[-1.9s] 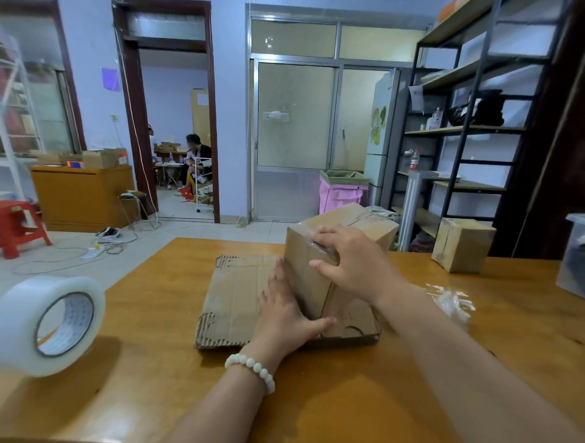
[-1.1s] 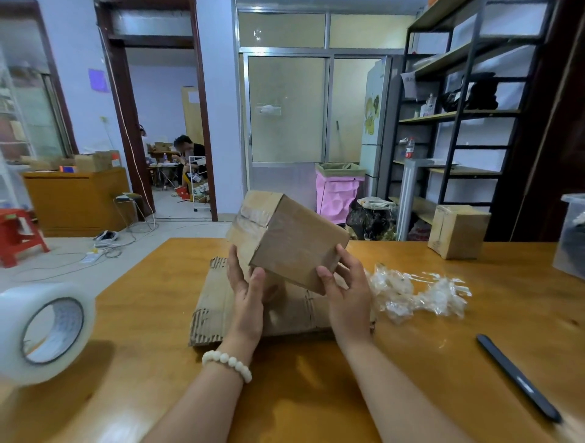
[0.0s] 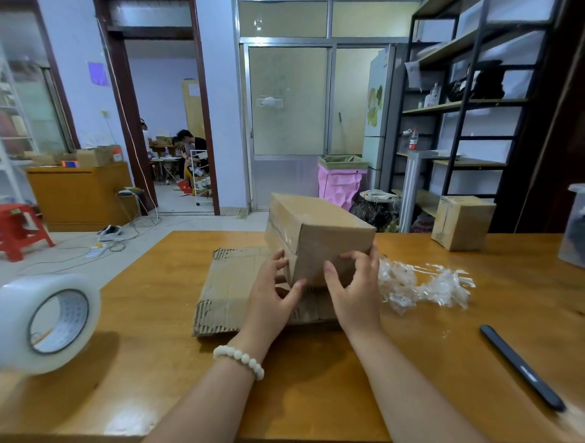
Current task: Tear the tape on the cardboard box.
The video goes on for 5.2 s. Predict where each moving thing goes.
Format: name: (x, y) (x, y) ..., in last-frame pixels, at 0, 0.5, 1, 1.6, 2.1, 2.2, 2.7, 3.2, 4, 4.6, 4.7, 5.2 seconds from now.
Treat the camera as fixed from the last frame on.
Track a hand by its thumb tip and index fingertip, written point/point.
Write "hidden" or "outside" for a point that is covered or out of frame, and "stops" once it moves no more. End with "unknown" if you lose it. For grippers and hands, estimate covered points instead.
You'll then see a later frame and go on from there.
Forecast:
brown cardboard box: (319, 239) (324, 242) (311, 242) (272, 243) (269, 213) (269, 215) (271, 217) (272, 225) (278, 229) (297, 232) (293, 232) (291, 231)
strip of clear tape: (282, 237) (298, 251) (290, 251) (269, 251) (274, 214) (275, 216) (301, 219) (305, 228) (313, 233) (328, 241) (326, 241) (322, 239)
left hand: (304, 280)/(290, 256) (318, 297)/(318, 265) (312, 289)/(292, 244) (270, 256)/(266, 244) (303, 275)/(249, 242) (308, 277)/(253, 240) (299, 268)/(232, 232) (300, 272)/(235, 232) (305, 277)/(242, 232) (321, 295)/(253, 234) (322, 299)/(251, 236) (314, 293)/(250, 233)
right hand: (320, 263)/(336, 256) (329, 262)/(340, 256) (349, 257)/(343, 260) (351, 254)/(349, 254) (329, 259)/(323, 248) (329, 258)/(330, 250) (334, 280)/(333, 265) (319, 273)/(317, 269) (338, 268)/(323, 272) (326, 279)/(328, 283) (329, 271)/(332, 277) (327, 282)/(316, 264)

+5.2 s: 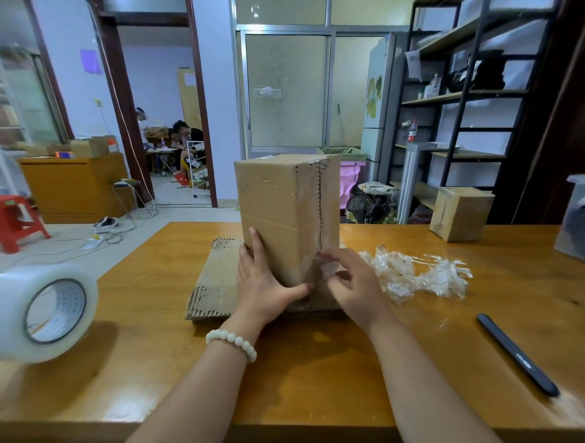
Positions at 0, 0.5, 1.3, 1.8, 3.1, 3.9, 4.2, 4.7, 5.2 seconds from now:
brown cardboard box: (289, 221) (289, 220) (299, 225) (297, 223) (302, 225) (311, 225) (314, 225) (315, 225) (322, 229)
strip of clear tape: (321, 228) (318, 230) (328, 235) (325, 236) (329, 237) (337, 239) (343, 236) (338, 240) (363, 235)
left hand: (312, 283)/(248, 223) (311, 282)/(246, 224) (318, 292)/(256, 225) (317, 289)/(254, 224) (321, 295)/(258, 224) (320, 302)/(262, 227) (321, 304)/(264, 228) (322, 305)/(267, 228) (323, 310)/(270, 229)
right hand: (326, 272)/(314, 254) (331, 260)/(320, 241) (332, 255)/(336, 256) (327, 264)/(324, 242) (334, 258)/(333, 245) (338, 255)/(337, 243) (347, 245)/(348, 237) (348, 251)/(350, 228) (368, 242)/(367, 238)

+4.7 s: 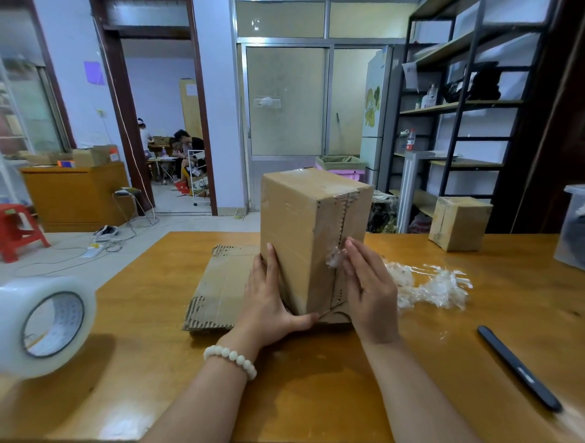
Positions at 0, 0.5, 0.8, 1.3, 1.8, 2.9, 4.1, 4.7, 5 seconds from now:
brown cardboard box: (314, 237) (320, 241) (317, 239) (325, 244) (315, 242) (321, 242) (315, 242) (314, 243) (307, 237)
strip of clear tape: (336, 252) (361, 247) (343, 245) (370, 239) (349, 218) (363, 196) (408, 227) (393, 281) (386, 275)
right hand: (347, 263)/(348, 240) (366, 255)/(365, 251) (349, 260)/(351, 246) (377, 246)/(382, 243) (350, 229)/(352, 205) (354, 191)/(366, 193) (413, 228)/(411, 220) (380, 289)/(383, 289) (382, 282)/(387, 269)

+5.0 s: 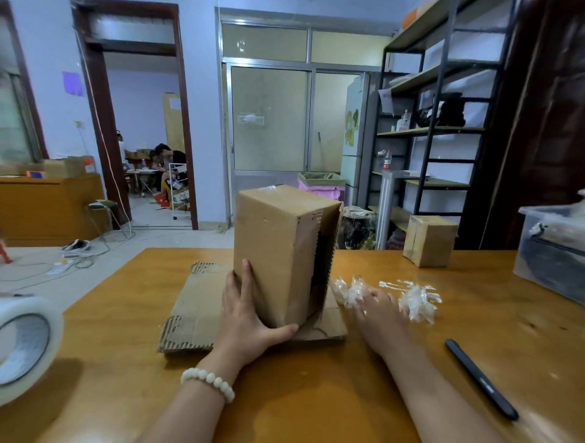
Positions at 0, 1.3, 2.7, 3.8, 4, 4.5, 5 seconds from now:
brown cardboard box: (285, 256) (274, 259) (291, 267) (277, 265) (272, 269) (271, 270) (262, 269)
left hand: (299, 327)/(240, 257) (296, 315)/(234, 255) (255, 301)/(261, 276) (243, 274)/(225, 264) (244, 276)/(222, 259) (248, 268)/(231, 270) (253, 280)/(231, 263)
right hand: (358, 299)/(363, 285) (298, 289)/(305, 272) (288, 283)/(289, 293) (308, 273)/(296, 286) (290, 284)/(284, 283) (285, 300)/(307, 304) (292, 293)/(288, 267)

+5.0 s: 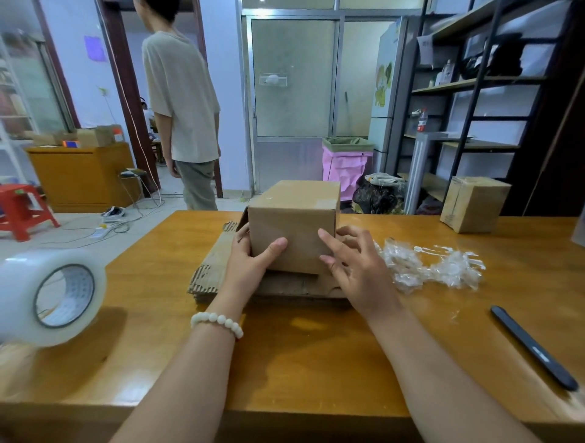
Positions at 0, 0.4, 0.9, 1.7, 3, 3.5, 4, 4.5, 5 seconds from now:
brown cardboard box: (293, 227) (295, 226) (303, 224) (312, 220) (307, 221) (308, 223) (309, 228) (305, 231) (303, 230)
left hand: (285, 238)/(261, 221) (293, 247)/(265, 218) (310, 256)/(303, 248) (308, 249)/(278, 216) (288, 232)/(292, 224) (295, 235)/(278, 209) (291, 239)/(256, 219) (294, 240)/(263, 219) (292, 235)/(267, 221)
right hand: (325, 252)/(322, 225) (327, 251)/(327, 242) (328, 253)/(333, 251) (314, 261)/(317, 260) (323, 216)/(320, 196) (311, 222)/(311, 224) (317, 215)/(318, 221) (323, 215)/(321, 219) (345, 214)/(340, 215)

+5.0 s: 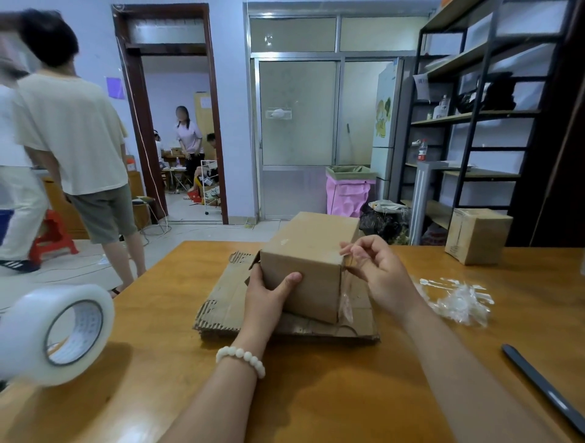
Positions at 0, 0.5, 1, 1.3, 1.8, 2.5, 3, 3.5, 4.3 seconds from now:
left hand: (297, 270)/(273, 255) (298, 271)/(274, 256) (297, 267)/(271, 257) (296, 268)/(270, 258) (295, 267)/(270, 256) (294, 266)/(271, 256) (287, 262)/(273, 257) stops
right hand: (349, 251)/(344, 251) (348, 254)/(342, 251) (341, 279)/(345, 281) (339, 289)/(337, 262) (345, 285)/(352, 277) (340, 283)/(345, 284) (340, 288)/(339, 283) (341, 289)/(340, 284) (342, 288)/(342, 289)

